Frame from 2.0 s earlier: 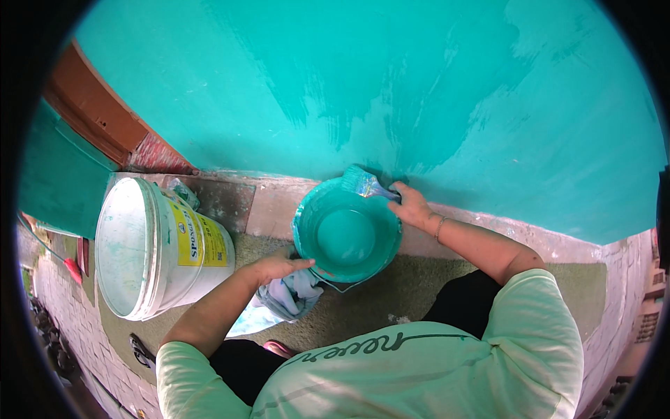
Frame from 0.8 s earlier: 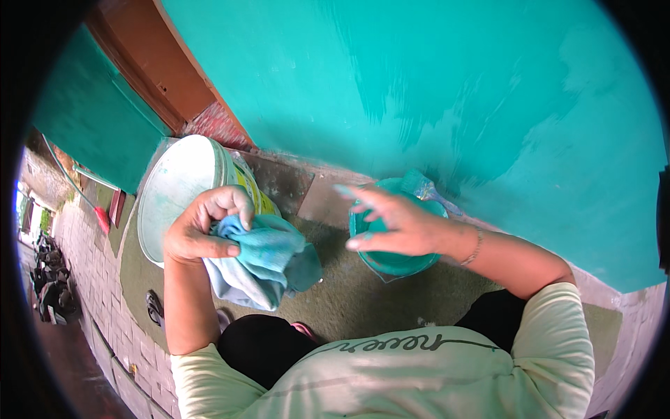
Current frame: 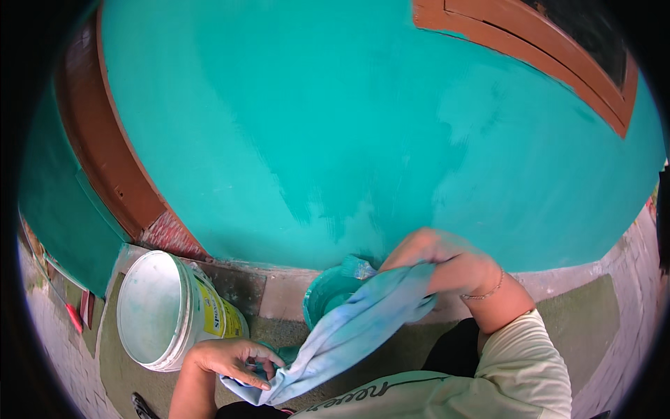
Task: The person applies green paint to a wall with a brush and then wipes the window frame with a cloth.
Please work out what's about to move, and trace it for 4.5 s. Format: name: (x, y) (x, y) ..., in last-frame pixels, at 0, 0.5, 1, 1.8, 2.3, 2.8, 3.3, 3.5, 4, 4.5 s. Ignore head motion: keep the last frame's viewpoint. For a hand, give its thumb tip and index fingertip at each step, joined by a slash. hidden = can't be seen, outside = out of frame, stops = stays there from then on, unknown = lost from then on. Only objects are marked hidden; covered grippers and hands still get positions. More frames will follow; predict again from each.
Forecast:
paint-stained light blue cloth: (351, 330) (319, 342) (249, 374) (177, 366) (310, 350) (333, 350) (324, 358) (307, 361) (305, 369) (305, 369)
large white bucket with yellow label: (176, 312) (176, 312) (176, 312) (189, 315) (221, 323) (224, 323) (230, 321) (224, 318) stops
left hand: (266, 390)/(282, 363) (239, 370)/(236, 364) (244, 378)/(243, 368) (134, 332)/(132, 318) (163, 342)/(152, 319) (167, 340)/(156, 318) (170, 344)/(156, 324) (166, 339)/(149, 316) (163, 341)/(149, 312) (163, 339)/(150, 311)
right hand: (407, 293)/(382, 290) (447, 267)/(399, 260) (228, 359)/(216, 338) (184, 307)/(189, 299) (233, 317)/(231, 312) (260, 333)/(262, 329) (258, 341)/(261, 340) (249, 336)/(251, 336) (240, 341)/(240, 339) (241, 339)/(243, 338)

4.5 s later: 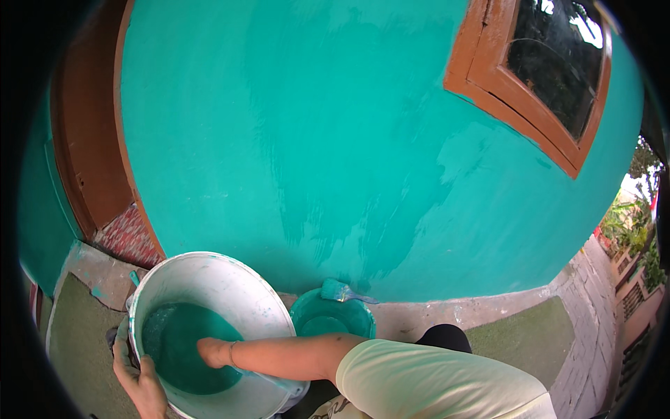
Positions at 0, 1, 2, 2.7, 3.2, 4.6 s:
paint-stained light blue cloth: (288, 392) (252, 379) (486, 310) (487, 261) (485, 272) (486, 261)
large white bucket with yellow label: (211, 337) (180, 336) (187, 339) stops
left hand: (142, 359)/(126, 323) (105, 346)/(97, 314) unknown
right hand: (215, 362)/(216, 361) (189, 346)/(181, 338) (563, 211)/(556, 201) (526, 152)/(520, 152) (486, 226)/(485, 212) (522, 175)/(531, 163)

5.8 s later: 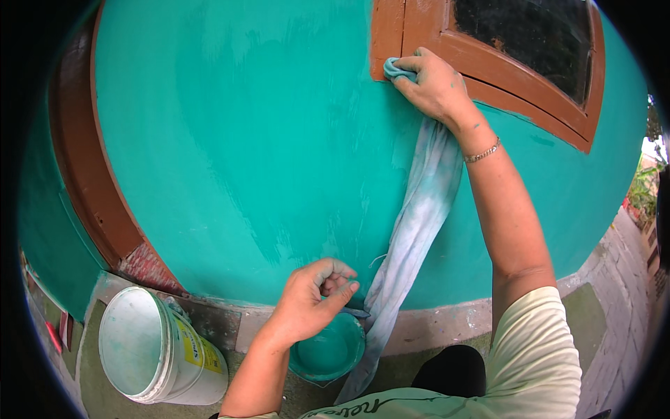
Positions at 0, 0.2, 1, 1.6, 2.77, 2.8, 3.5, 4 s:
paint-stained light blue cloth: (417, 225) (418, 223) (441, 234) (462, 241) (473, 250) (473, 249) (478, 251) (494, 264)
left hand: (352, 287)/(350, 280) (355, 288)/(351, 282) (354, 294)/(352, 286) (352, 293)/(349, 287) (360, 294)/(358, 287) stops
right hand: (402, 78)/(396, 67) (405, 79)/(397, 68) (436, 82)/(434, 80) (487, 90)/(488, 87) (485, 101)/(482, 94) (483, 99)/(480, 93) (491, 97)/(490, 93) (523, 108)/(522, 103)

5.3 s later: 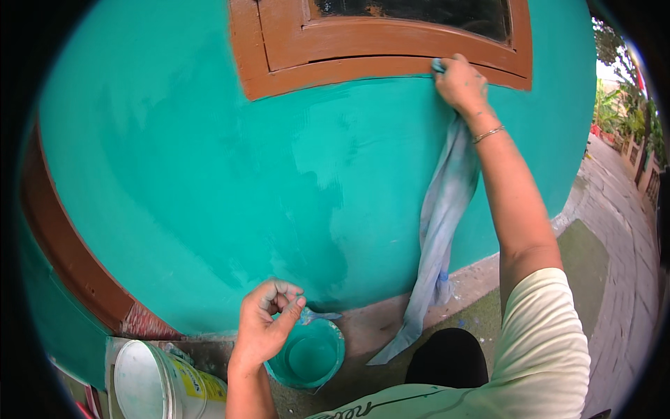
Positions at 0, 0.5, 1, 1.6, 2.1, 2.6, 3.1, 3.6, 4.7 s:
paint-stained light blue cloth: (440, 225) (433, 220) (421, 222) (430, 227) (418, 223) (395, 223) (398, 229) (401, 232) (347, 233)
left hand: (300, 301)/(298, 296) (293, 301)/(289, 297) (293, 300)/(291, 296) (286, 299)/(282, 294) (283, 299)/(280, 296) (283, 297)/(279, 293) (272, 300)/(269, 296) (260, 296)/(258, 292) (251, 297)/(247, 291)
right hand: (441, 71)/(440, 67) (435, 68)/(434, 66) (410, 68)/(409, 67) (436, 70)/(434, 69) (411, 71)/(413, 69) (354, 76)/(353, 73) (350, 78)/(350, 75) (369, 63)/(375, 60) (312, 90)/(311, 86)

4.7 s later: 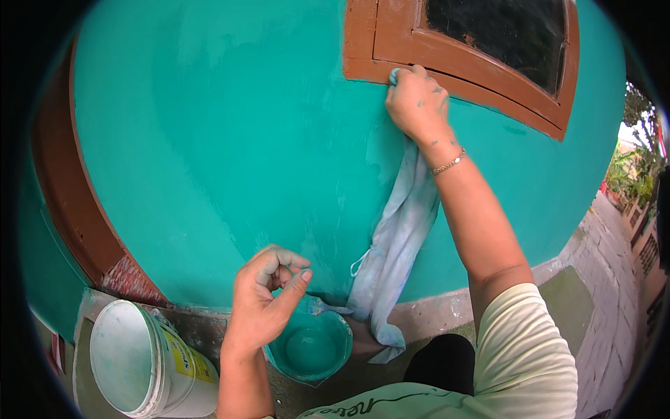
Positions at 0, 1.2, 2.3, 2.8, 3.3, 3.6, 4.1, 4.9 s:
paint-stained light blue cloth: (398, 230) (366, 230) (449, 244) (435, 300) (433, 286) (445, 272) (487, 248) (487, 261)
left hand: (305, 275)/(302, 269) (302, 274)/(298, 267) (369, 289)/(369, 282) (405, 281)/(394, 238) (407, 237)/(409, 232) (435, 208)/(437, 204) (472, 181)/(475, 172) (465, 241)/(471, 217)
right hand: (400, 89)/(398, 85) (363, 77)/(362, 73) (508, 146)/(472, 149) (442, 269)/(444, 253) (445, 236)/(448, 223) (446, 217)/(454, 211) (482, 186)/(462, 213) (513, 185)/(507, 184)

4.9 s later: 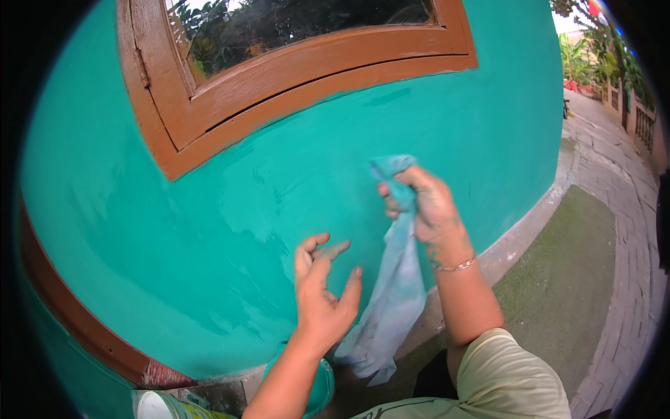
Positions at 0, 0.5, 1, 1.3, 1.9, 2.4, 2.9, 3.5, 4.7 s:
paint-stained light blue cloth: (396, 283) (442, 247) (443, 250) (438, 241) (398, 239) (383, 240) (393, 242) (417, 233) (396, 237)
left hand: (354, 272)/(346, 245) (324, 332)/(320, 319) (309, 346)/(308, 333) (296, 354)/(295, 342) (258, 387)/(255, 378) (255, 389)/(252, 380) (258, 387)/(255, 377) (250, 390)/(247, 381) (252, 390)/(249, 381)
right hand: (398, 173)/(390, 175) (447, 141)/(433, 128) (442, 141)/(436, 139) (432, 110)/(429, 109) (345, 90)/(350, 81) (334, 97)/(331, 88) (327, 91)/(328, 90) (371, 80)/(378, 83) (355, 83)/(352, 81)

